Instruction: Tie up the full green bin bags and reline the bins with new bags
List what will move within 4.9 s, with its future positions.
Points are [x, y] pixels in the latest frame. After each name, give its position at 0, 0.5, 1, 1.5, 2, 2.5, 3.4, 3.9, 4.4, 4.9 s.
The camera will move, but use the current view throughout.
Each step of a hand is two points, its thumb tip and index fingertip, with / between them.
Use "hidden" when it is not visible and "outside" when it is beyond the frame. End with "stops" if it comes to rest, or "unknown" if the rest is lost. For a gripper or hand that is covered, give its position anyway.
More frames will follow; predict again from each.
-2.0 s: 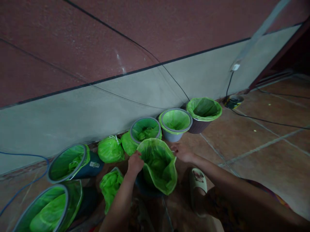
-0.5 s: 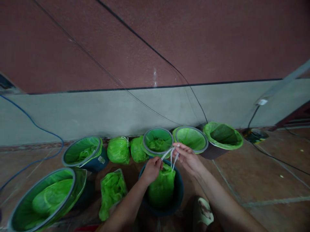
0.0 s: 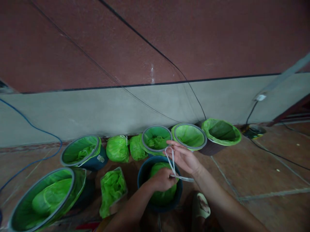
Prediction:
left hand: [175, 179]/[177, 184] [163, 165]/[165, 169] [165, 167]/[170, 168] [164, 161]/[168, 160] [161, 162]/[163, 164] [156, 165]/[156, 169] [167, 168]/[169, 173] [165, 161]/[167, 165] unknown
right hand: [174, 146]/[168, 142] [167, 169]/[169, 175] [166, 162]/[161, 163] [165, 163]/[163, 163] [174, 161]/[174, 165] [176, 168]/[177, 172] [165, 157]/[165, 164] [163, 171]/[161, 165] [165, 168]/[161, 156] [165, 169]/[162, 173]

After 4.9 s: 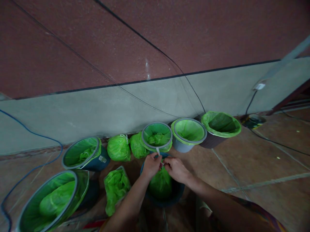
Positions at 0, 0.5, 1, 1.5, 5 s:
full green drawstring bin bag: [160, 183] [162, 184] [162, 183] [164, 180] [126, 144]
left hand: [162, 157]/[162, 158] [159, 164]/[164, 162] [163, 168]/[165, 167] [155, 169]/[158, 172] [120, 153]/[120, 147]
right hand: [167, 165]/[163, 169] [167, 168]/[166, 169] [166, 167]/[165, 167] [177, 163]/[173, 164] unknown

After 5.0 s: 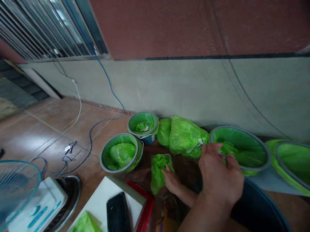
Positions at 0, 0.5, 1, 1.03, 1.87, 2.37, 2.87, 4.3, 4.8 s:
empty green bin bag: hidden hidden [183, 162] [185, 156] [253, 156] outside [290, 168] outside outside
left hand: [230, 156]/[224, 145] [223, 152]/[221, 143] [225, 149]/[212, 127] [227, 149]/[211, 126] [271, 158]/[260, 155] outside unknown

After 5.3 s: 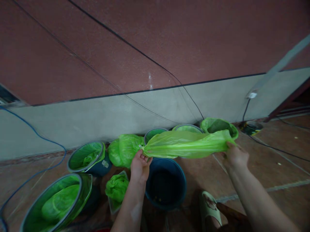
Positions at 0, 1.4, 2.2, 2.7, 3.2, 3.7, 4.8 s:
empty green bin bag: [186, 144] [191, 155] [194, 160] [193, 188] [171, 174] [163, 177] [165, 177]
left hand: [143, 151]/[144, 151] [162, 163]/[167, 162] [185, 184]/[193, 188] [161, 174]/[168, 175] [126, 152]/[122, 146] [122, 151]/[119, 146] [122, 151]/[120, 145]
right hand: [226, 142]/[229, 142] [176, 170]/[175, 169] [195, 154]/[198, 154] [213, 153]/[212, 146] [217, 146]/[215, 137] [202, 143]/[193, 147] [209, 147]/[208, 147]

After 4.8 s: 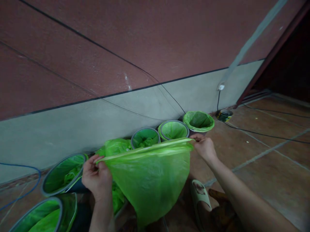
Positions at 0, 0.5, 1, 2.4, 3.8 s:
empty green bin bag: [151, 179] [163, 167] [164, 152] outside [146, 201]
left hand: [102, 162]/[100, 155] [101, 151]/[106, 147] [106, 179]/[105, 178] outside outside/[70, 227]

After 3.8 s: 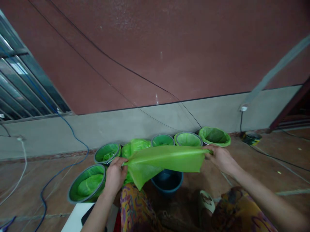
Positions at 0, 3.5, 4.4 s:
empty green bin bag: [162, 162] hidden [168, 173]
right hand: [205, 153]/[200, 151] [178, 169]/[176, 163] [169, 170]/[168, 173]

